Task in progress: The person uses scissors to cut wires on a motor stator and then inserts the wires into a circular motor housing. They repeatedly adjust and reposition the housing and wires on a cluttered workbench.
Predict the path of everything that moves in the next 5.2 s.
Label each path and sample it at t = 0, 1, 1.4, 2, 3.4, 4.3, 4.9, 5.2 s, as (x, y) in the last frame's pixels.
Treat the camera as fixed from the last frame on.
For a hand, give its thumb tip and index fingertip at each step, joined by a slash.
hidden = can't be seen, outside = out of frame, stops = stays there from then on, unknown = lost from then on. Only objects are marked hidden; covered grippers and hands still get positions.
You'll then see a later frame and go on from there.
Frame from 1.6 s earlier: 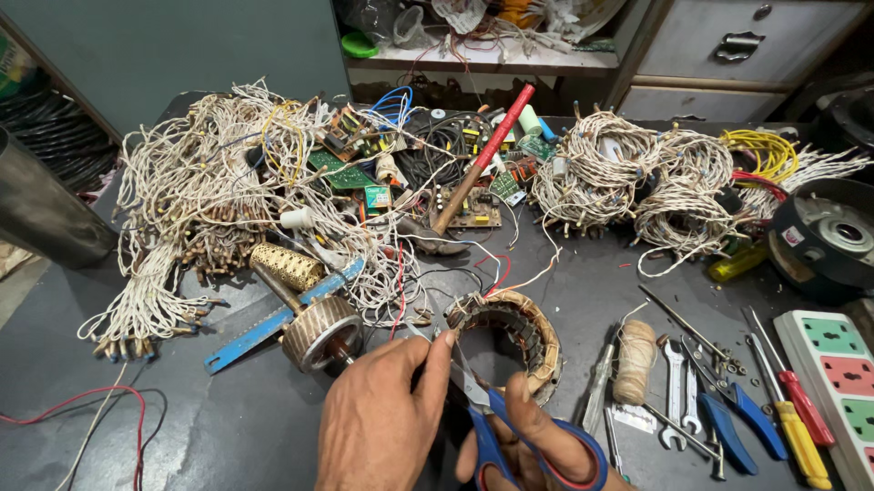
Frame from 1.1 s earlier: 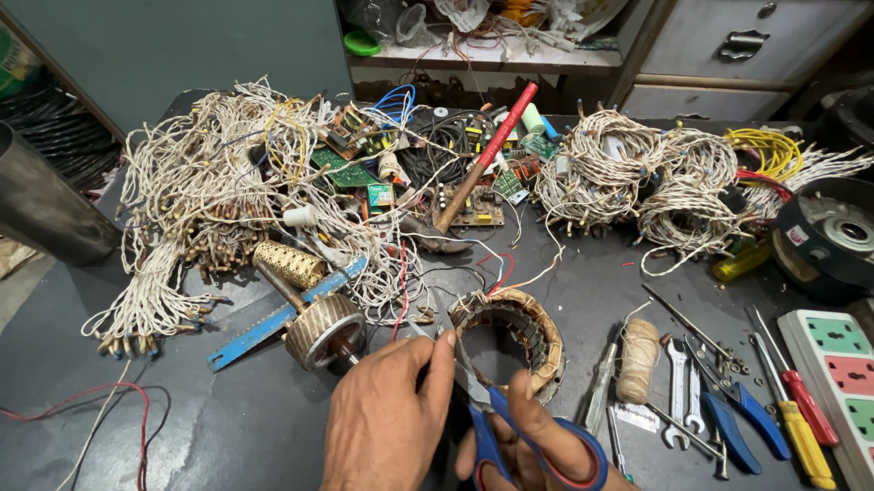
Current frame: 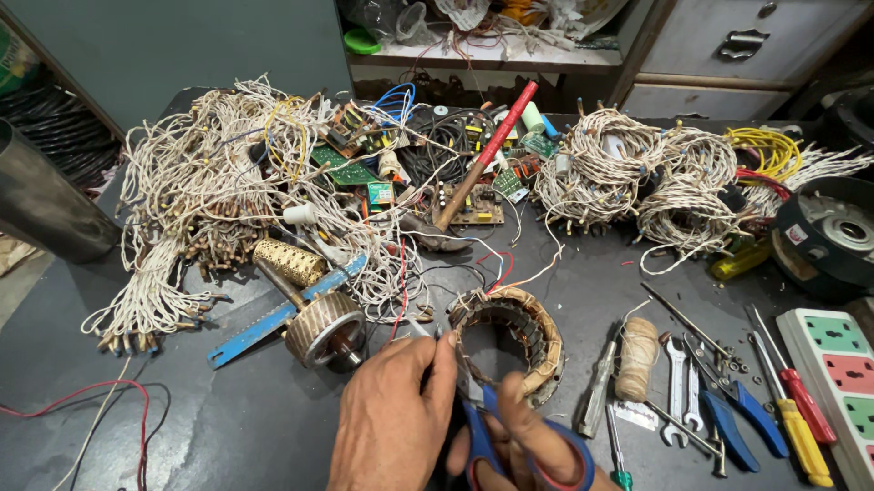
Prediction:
blue and red scissors: (488, 408) (485, 412) (489, 422) outside (661, 368) (680, 357) stops
motor stator with lead wires: (507, 344) (505, 343) (505, 340) (507, 331) (510, 340) (505, 345) (512, 362) (515, 370)
left hand: (451, 342)/(430, 367) (443, 337)/(427, 365) (445, 334)/(435, 360) (454, 325)/(441, 359) (444, 313)/(416, 305) (479, 350)/(430, 312) (509, 373)/(409, 344) (511, 390)/(444, 357)
right hand: (509, 402)/(466, 434) (521, 384)/(470, 476) (539, 362)/(475, 467) (525, 352)/(477, 446) (673, 316)/(673, 307) (563, 326)/(551, 329) stops

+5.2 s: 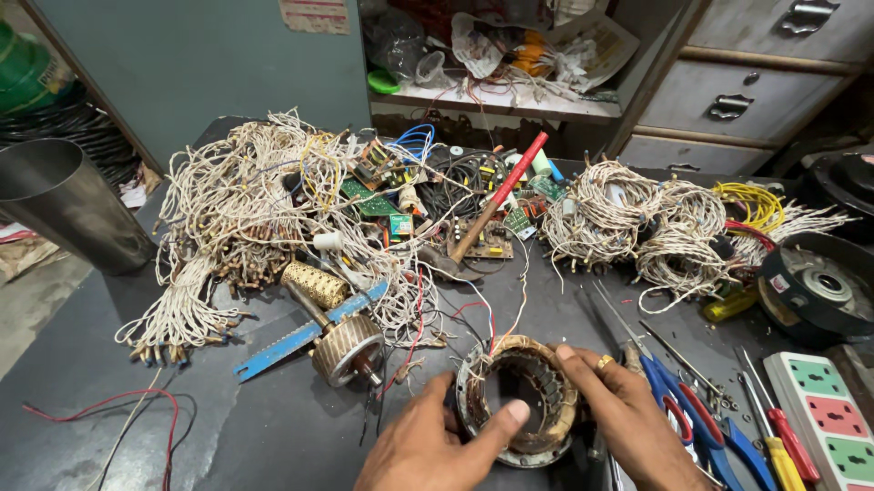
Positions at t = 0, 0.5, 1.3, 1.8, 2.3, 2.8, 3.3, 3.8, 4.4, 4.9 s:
left hand: (516, 418)/(449, 383) (515, 355)/(467, 336) (525, 335)/(504, 292) (498, 271)/(525, 292) (485, 251)/(515, 271) (467, 259)/(475, 273) (536, 344)/(510, 277) (520, 320)/(521, 304) (532, 306)/(528, 311) (531, 317)/(534, 301)
right hand: (567, 355)/(554, 356) (567, 353)/(556, 358) (565, 346)/(549, 352) (573, 340)/(542, 322) (575, 320)/(558, 298) (583, 315)/(568, 303) (589, 312)/(570, 300) (613, 321)/(595, 317) (617, 410)/(618, 384) (625, 409)/(624, 363)

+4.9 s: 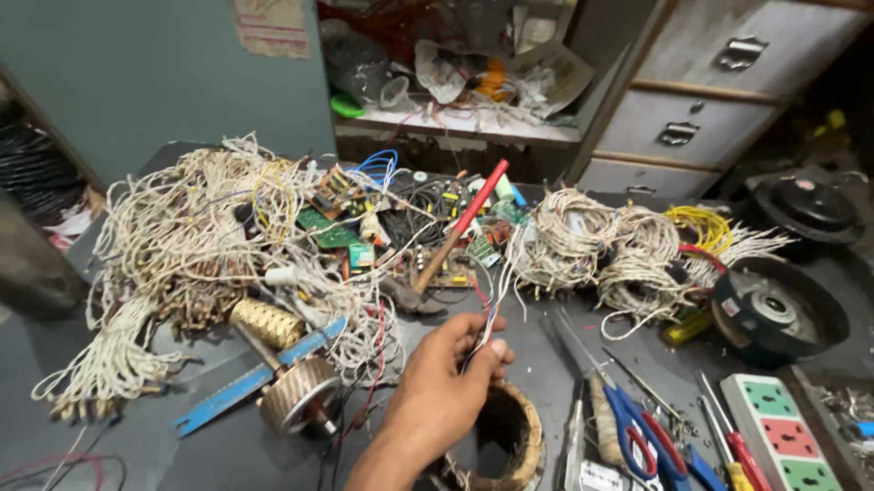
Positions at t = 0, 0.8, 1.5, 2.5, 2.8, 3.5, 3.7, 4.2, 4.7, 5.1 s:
dark blue round motor housing: (776, 308) (776, 308) (777, 307) (613, 374) (587, 375) (703, 405) (682, 399) (671, 401) (668, 403) (662, 404)
left hand: (496, 347)/(499, 329) (437, 293)/(453, 304) (497, 390)/(471, 328) (491, 331)/(502, 328) (488, 330)/(506, 318) (525, 341)/(528, 324) (524, 342)/(528, 324) (451, 310)/(475, 319) (471, 365)/(459, 354) (478, 351)/(477, 350)
right hand: (594, 434)/(591, 386) (473, 482)/(519, 328) (717, 340)/(753, 306) (695, 342)/(649, 317) (647, 352)/(599, 332) (645, 366)/(590, 352) (673, 367)/(586, 343) (697, 360)/(571, 340) (698, 365)/(556, 341) (679, 361)/(551, 339)

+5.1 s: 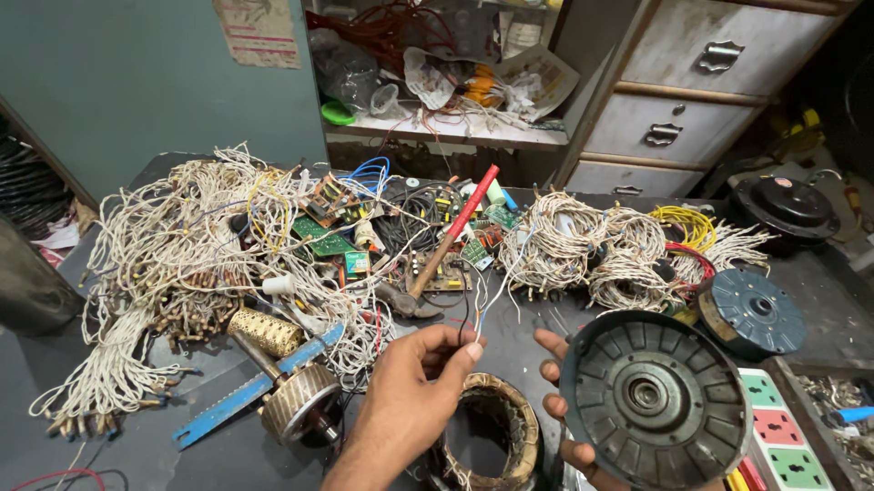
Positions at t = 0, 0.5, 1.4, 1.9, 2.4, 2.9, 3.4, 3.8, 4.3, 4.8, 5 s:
motor stator with lead wires: (485, 432) (483, 433) (481, 429) (479, 430) (482, 430) (484, 431) (486, 433) (484, 433) (480, 430) (504, 441) (509, 457)
dark blue round motor housing: (654, 398) (645, 406) (628, 395) (628, 395) (630, 395) (630, 394) (631, 398) (632, 393) (622, 388) (654, 381) (648, 389)
left hand: (475, 353)/(474, 352) (466, 341)/(479, 327) (441, 328)/(459, 317) (430, 324)/(451, 316) (460, 356)/(444, 343) (463, 373)/(452, 362) (465, 371)/(452, 356) (473, 348)/(454, 344) (448, 332)/(462, 317) (528, 420)/(539, 403) (546, 431)/(542, 422)
right hand: (670, 356)/(546, 339) (654, 338)/(557, 332) (674, 318)/(554, 339) (677, 312)/(547, 344) (678, 316)/(552, 337) (687, 325)/(568, 329) (681, 318)/(559, 330) (687, 320)/(565, 330) (725, 320)/(597, 324) (735, 354)/(615, 297) (726, 355)/(604, 314)

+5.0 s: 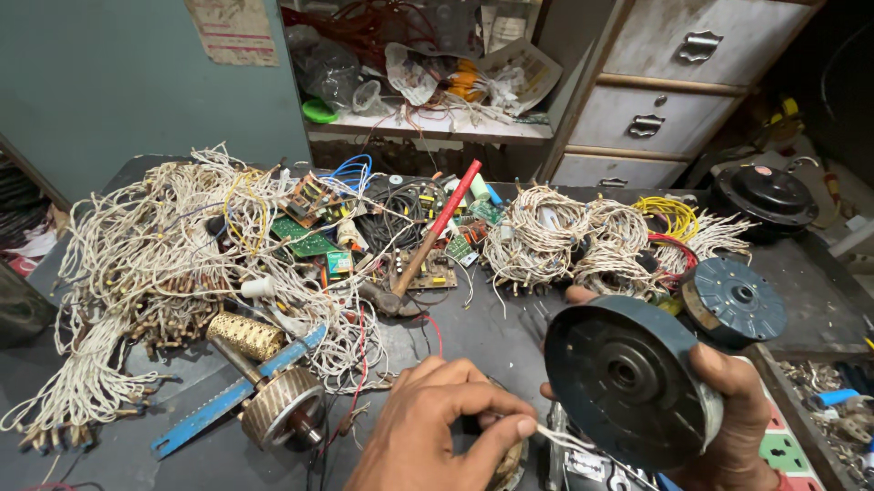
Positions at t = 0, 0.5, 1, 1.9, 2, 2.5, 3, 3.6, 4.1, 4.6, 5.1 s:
motor stator with lead wires: (496, 453) (501, 466) (510, 472) hidden hidden hidden hidden (423, 432) (469, 438) stops
dark blue round motor housing: (632, 381) (603, 393) (596, 398) (589, 396) (588, 397) (583, 398) (581, 391) (568, 382) (566, 368) (567, 357) (559, 343)
left hand: (532, 426)/(528, 417) (538, 422)/(535, 417) (540, 430)/(536, 421) (535, 424)/(530, 412) (535, 424)/(531, 411) (532, 425)/(538, 413) (552, 446)/(549, 428) (566, 453)/(557, 426) (439, 335)/(430, 330) (455, 333)/(453, 305) (471, 343)/(480, 330)
right hand: (707, 345)/(589, 307) (666, 341)/(594, 343) (653, 351)/(582, 346) (650, 350)/(549, 332) (653, 357)/(545, 334) (635, 363)/(545, 340) (633, 348)/(537, 332) (623, 323)/(535, 330) (617, 313)/(556, 317) (615, 288)/(550, 296) (610, 291)/(553, 289)

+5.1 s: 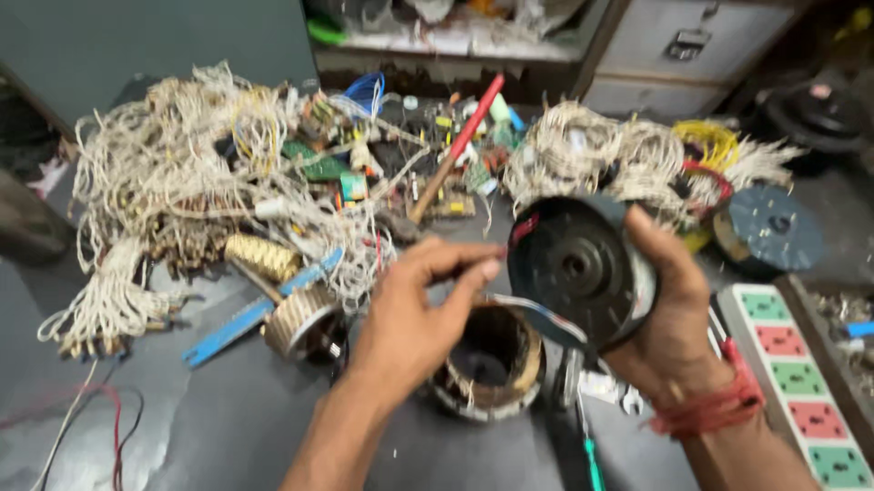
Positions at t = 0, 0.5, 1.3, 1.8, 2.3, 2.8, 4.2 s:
motor stator with lead wires: (488, 360) (498, 355) (505, 362) (506, 368) (506, 368) (505, 367) (516, 371)
dark blue round motor housing: (580, 270) (575, 278) (568, 280) (574, 269) (569, 268) (566, 270) (559, 273)
left hand: (489, 268)/(499, 256) (503, 279)/(501, 262) (505, 257)/(501, 236) (509, 257)/(505, 236) (508, 264)/(506, 241) (502, 268)/(501, 241) (524, 285)/(519, 258)
right hand: (640, 215)/(577, 215) (633, 230)/(570, 240) (618, 237)/(562, 246) (625, 218)/(562, 216) (619, 216)/(564, 223) (615, 221)/(564, 231) (594, 239)/(552, 248)

